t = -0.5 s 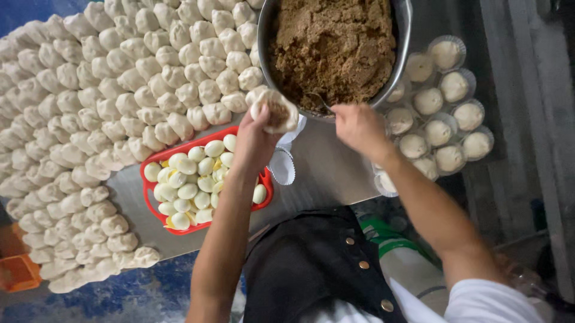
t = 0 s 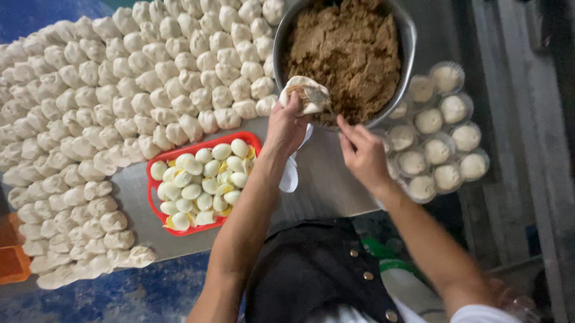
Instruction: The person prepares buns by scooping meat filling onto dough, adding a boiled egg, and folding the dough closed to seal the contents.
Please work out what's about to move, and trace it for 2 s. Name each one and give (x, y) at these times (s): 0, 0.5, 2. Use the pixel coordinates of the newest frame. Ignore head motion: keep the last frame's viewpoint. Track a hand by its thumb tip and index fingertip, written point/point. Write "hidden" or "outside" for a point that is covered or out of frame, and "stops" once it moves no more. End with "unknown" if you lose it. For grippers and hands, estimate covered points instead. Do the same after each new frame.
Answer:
dough wrapper with meat filling: (304, 95) (306, 105) (183, 167)
metal spoon: (327, 107) (350, 98) (306, 97)
left hand: (295, 90)/(302, 85) (307, 101)/(305, 91) (163, 165)/(177, 150)
right hand: (343, 135)/(339, 117) (361, 119)/(358, 102) (237, 167)/(238, 160)

